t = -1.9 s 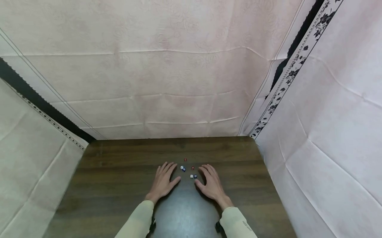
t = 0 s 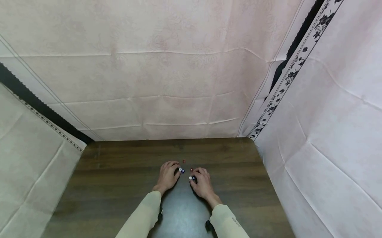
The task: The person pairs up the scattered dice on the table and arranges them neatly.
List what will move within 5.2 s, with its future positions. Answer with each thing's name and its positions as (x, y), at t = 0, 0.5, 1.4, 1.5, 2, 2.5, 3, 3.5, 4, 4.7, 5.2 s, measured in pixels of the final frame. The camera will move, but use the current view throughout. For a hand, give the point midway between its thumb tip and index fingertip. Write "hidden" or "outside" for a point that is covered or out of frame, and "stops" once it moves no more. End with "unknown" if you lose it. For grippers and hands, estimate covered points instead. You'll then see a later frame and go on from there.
white die: (190, 178) (190, 178) (193, 180) (192, 181) (190, 190) (189, 195) stops
white die: (180, 169) (180, 169) (179, 170) (180, 170) (179, 170) (180, 170) (179, 169) (178, 170) (177, 174) (177, 187) (180, 194)
left hand: (180, 170) (179, 170) (179, 170) (179, 170) (179, 170) (179, 171) (179, 170) (179, 170) (177, 175) (177, 188) (179, 195)
right hand: (189, 179) (188, 178) (190, 181) (190, 182) (188, 190) (187, 195) stops

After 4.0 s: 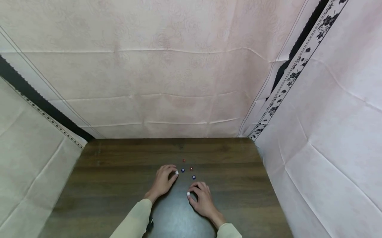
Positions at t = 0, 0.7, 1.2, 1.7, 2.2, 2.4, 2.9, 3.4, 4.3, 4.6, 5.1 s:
white die: (177, 173) (177, 186) (179, 192) (181, 192) (184, 194) stops
left hand: (177, 173) (177, 187) (179, 194) (181, 194) (184, 194) stops
right hand: (186, 195) (186, 195) (186, 195) (186, 194) (186, 194) (186, 194) (186, 194) (186, 194) (191, 190) (196, 182) (194, 177)

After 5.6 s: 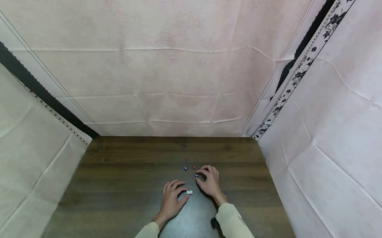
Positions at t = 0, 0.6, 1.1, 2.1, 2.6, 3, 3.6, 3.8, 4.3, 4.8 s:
blue die: (196, 176) (196, 176) (196, 176) (191, 183) stops
left hand: (188, 193) (188, 193) (188, 193) (187, 193) (188, 193) (187, 193) (181, 179) (181, 174) (184, 169) (184, 169)
right hand: (195, 176) (194, 176) (195, 177) (189, 184) stops

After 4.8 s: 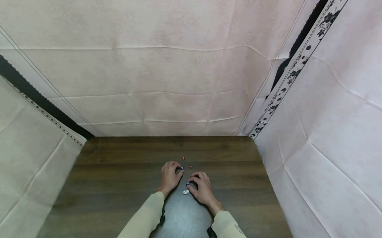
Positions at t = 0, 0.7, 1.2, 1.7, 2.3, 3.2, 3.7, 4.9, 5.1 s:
blue die: (182, 168) (182, 169) (181, 172) (181, 179) (181, 184) (184, 183) stops
left hand: (181, 169) (181, 170) (180, 173) (180, 180) (181, 185) (183, 185) stops

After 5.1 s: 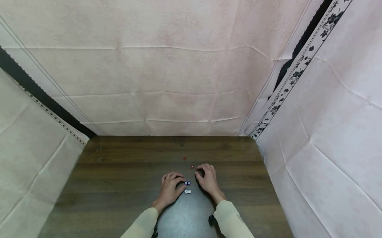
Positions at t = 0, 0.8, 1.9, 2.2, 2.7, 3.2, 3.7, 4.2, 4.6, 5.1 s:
red die: (192, 167) (192, 166) (189, 172) stops
left hand: (185, 185) (185, 184) (185, 184) (185, 184) (185, 184) (185, 184) (179, 178) (182, 164) (184, 159) (184, 158)
right hand: (195, 171) (190, 167) (188, 173) stops

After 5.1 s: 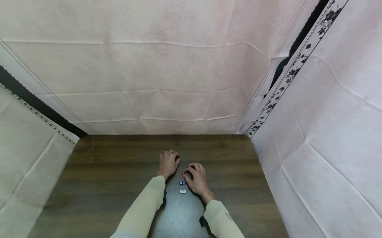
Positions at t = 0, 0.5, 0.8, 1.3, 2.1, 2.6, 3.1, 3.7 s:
red die: (180, 157) (179, 161) (179, 165) (179, 171) stops
left hand: (179, 158) (179, 163) (179, 167) (179, 172) stops

